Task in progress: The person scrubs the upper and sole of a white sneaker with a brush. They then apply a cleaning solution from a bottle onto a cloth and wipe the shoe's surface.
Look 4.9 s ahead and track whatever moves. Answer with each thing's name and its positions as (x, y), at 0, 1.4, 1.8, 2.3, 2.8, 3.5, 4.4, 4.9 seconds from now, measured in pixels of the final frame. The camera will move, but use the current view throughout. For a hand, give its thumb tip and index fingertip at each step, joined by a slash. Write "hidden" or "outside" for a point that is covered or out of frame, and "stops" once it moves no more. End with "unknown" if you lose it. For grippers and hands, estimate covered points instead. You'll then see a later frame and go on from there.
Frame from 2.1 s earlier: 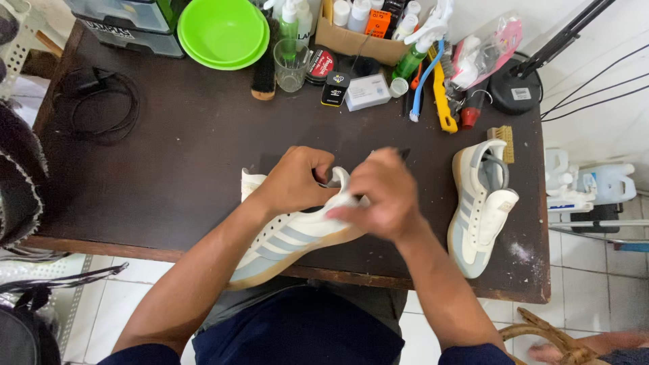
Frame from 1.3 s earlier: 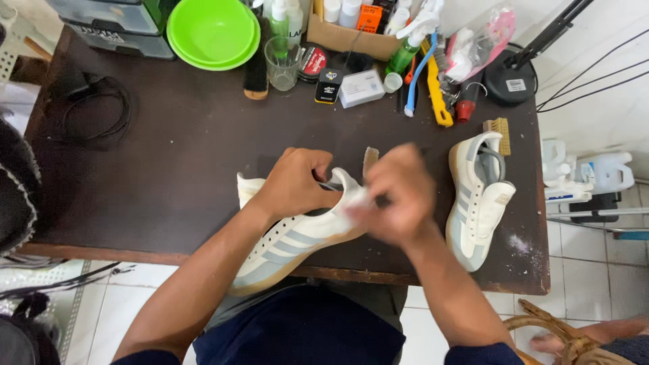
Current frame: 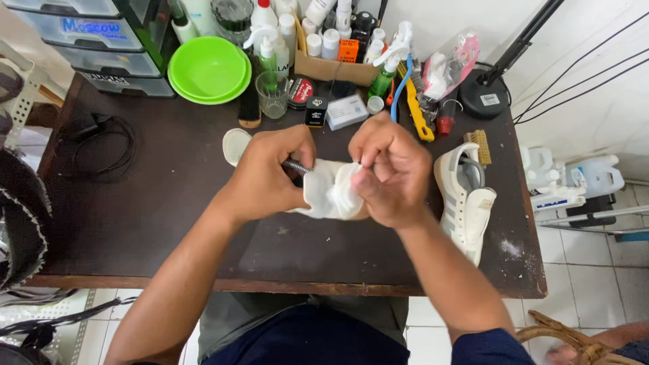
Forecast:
white sneaker with grey stripes: (299, 182) (314, 187) (319, 189) (325, 197) (322, 206) (330, 209) (334, 197) (339, 200)
small white-headed brush with black handle: (352, 182) (370, 167) (372, 183) (375, 177) (366, 213) (405, 177) (390, 218) (416, 181)
left hand: (333, 189)/(309, 165) (325, 178)/(314, 214) (327, 180)/(322, 218) (339, 189)/(331, 229) (324, 209)/(325, 249) (347, 186)/(338, 225) (362, 213)/(381, 223) (361, 209)/(383, 209)
right hand: (354, 173)/(366, 168) (355, 180)/(389, 167) (363, 191)/(388, 184) (360, 171)/(393, 170) (349, 197)/(376, 200) (395, 159)/(437, 180) (378, 204)/(415, 217) (422, 149)/(449, 183)

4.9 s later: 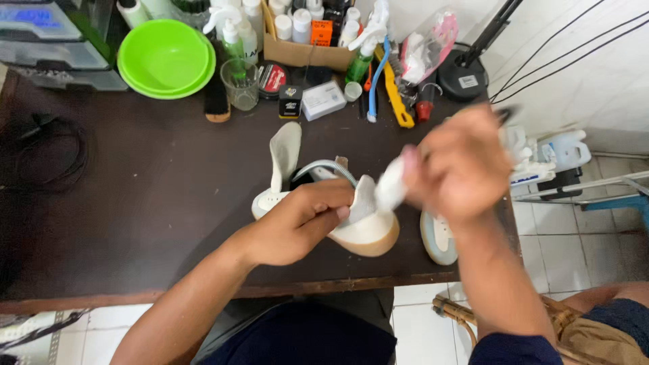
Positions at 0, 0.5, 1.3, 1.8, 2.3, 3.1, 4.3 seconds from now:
white sneaker with grey stripes: (319, 203) (324, 203) (280, 228) (297, 230) (286, 237) (293, 242) (291, 237)
small white-headed brush with black handle: (400, 178) (392, 170) (353, 187) (357, 162) (331, 197) (338, 202) (329, 207)
left hand: (343, 211)/(366, 209) (346, 207)/(334, 224) (280, 202)/(297, 212) (314, 222)/(331, 197) (308, 218)/(324, 195) (314, 223)/(328, 206) (314, 214)/(326, 203)
right hand: (404, 145)/(433, 179) (398, 140)/(425, 174) (360, 152)/(353, 177) (360, 135)/(385, 163) (327, 177)/(348, 196) (337, 183)/(356, 204) (322, 182)/(342, 200)

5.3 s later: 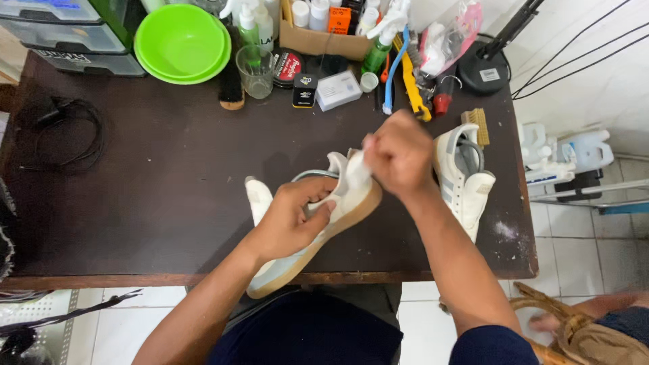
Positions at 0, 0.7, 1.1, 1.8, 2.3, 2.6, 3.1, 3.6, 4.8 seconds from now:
white sneaker with grey stripes: (309, 225) (314, 229) (310, 235) (306, 231) (306, 234) (316, 211) (340, 216) (312, 202) (307, 207)
small white-headed brush with black handle: (362, 165) (376, 164) (353, 202) (368, 269) (372, 264) (391, 243) (380, 169) (361, 194) (366, 179)
left hand: (329, 203)/(340, 187) (335, 212)/(345, 196) (332, 217)/(344, 201) (324, 212)/(332, 201) (324, 218)/(332, 208) (326, 222)/(332, 210) (309, 201)/(342, 227) (276, 200)/(320, 209) (296, 179)/(337, 216)
right hand: (366, 135)/(384, 162) (388, 133)/(404, 163) (352, 166)/(372, 194) (365, 239)/(328, 207) (374, 231)/(332, 209) (391, 207)/(351, 191) (367, 181)/(381, 157) (345, 212)/(355, 178) (354, 171)/(372, 164)

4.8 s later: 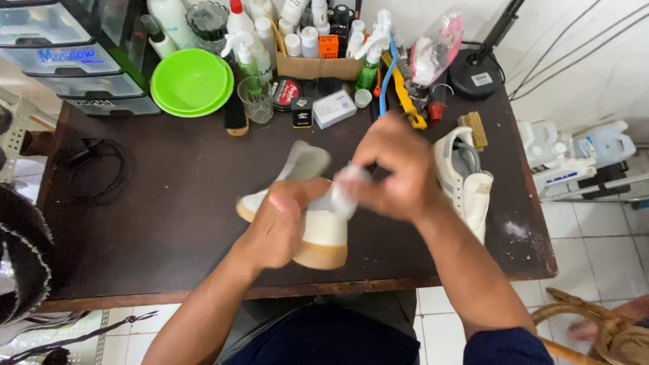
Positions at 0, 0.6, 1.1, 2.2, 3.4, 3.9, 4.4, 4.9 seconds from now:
white sneaker with grey stripes: (296, 215) (234, 200) (235, 201) (251, 208) (264, 217) (272, 230) (273, 221) (259, 211)
small white-headed brush with black handle: (351, 187) (304, 168) (297, 190) (307, 199) (280, 229) (313, 198) (345, 284) (331, 227)
left hand: (280, 189)/(329, 223) (253, 180)/(284, 201) (252, 174)/(293, 192) (224, 215)/(282, 218) (184, 273)/(247, 257) (196, 311)/(253, 270) (194, 299)/(249, 261) (223, 301)/(251, 249)
right hand: (337, 179)/(356, 173) (293, 158)/(313, 150) (291, 183)/(310, 180) (317, 197)/(317, 190) (271, 223)/(298, 221) (309, 184)/(332, 195) (322, 259)/(304, 218) (351, 259)/(327, 208)

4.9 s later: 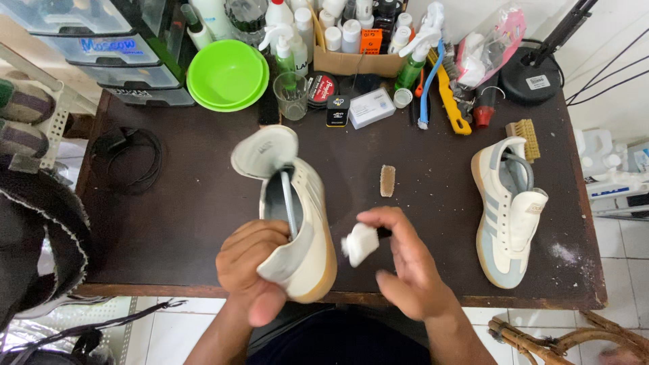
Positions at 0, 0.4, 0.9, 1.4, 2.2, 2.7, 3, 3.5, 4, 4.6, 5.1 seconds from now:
white sneaker with grey stripes: (294, 225) (287, 199) (288, 206) (291, 215) (293, 210) (293, 213) (295, 217) stops
small white-headed brush with black handle: (365, 241) (380, 199) (396, 207) (373, 186) (356, 173) (359, 169) (382, 154) (370, 170) (346, 206) (345, 217) (361, 190)
left hand: (256, 325)/(282, 261) (345, 218)/(331, 208) (336, 215)/(329, 209) (320, 202)/(334, 182) (319, 207)/(346, 189) (321, 207)/(346, 192) (325, 219)/(356, 206) (324, 213)/(351, 200) (323, 215)/(353, 203) (325, 217)/(355, 202) (322, 214)/(348, 201)
right hand: (384, 278)/(362, 221) (381, 213)/(376, 202) (400, 220)/(399, 197) (377, 196)/(377, 170) (369, 159)/(369, 166) (374, 159)/(375, 166) (393, 146)/(397, 151) (375, 158)/(385, 161) (348, 194)/(364, 194) (347, 202)/(362, 207) (373, 181)/(381, 191)

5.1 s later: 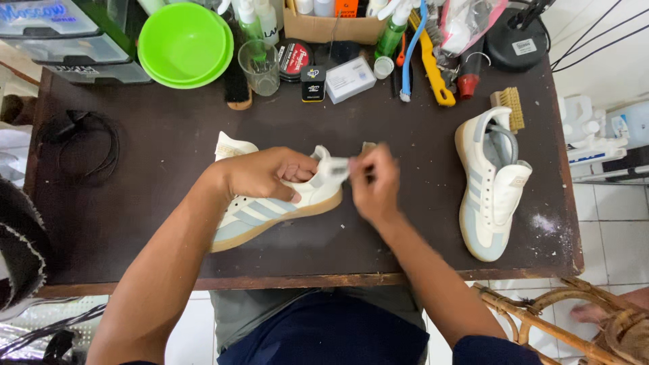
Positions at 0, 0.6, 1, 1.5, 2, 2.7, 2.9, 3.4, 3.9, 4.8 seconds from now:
white sneaker with grey stripes: (274, 202) (276, 203) (276, 205) (276, 205) (276, 203) (275, 201) (274, 201) (273, 200) (272, 200) (317, 180)
small white-headed brush with black handle: (340, 169) (339, 184) (357, 171) (363, 178) (314, 218) (345, 169) (332, 184) (347, 155) (371, 138) (341, 183)
left hand: (299, 198)/(326, 182) (300, 203)/(332, 187) (304, 205)/(338, 186) (302, 205)/(337, 185) (303, 206)/(338, 186) (303, 198)/(336, 176) (305, 199)/(338, 178) (299, 195)/(329, 172) (286, 196)/(318, 172) (242, 154)/(327, 195)
right hand: (352, 159)/(361, 170) (353, 173)/(364, 186) (374, 162)/(379, 179) (381, 166)/(390, 183) (324, 200)/(341, 218) (356, 155)/(368, 168) (344, 170)/(354, 183) (359, 144)/(368, 154) (386, 123)/(390, 131) (332, 120)/(381, 152)

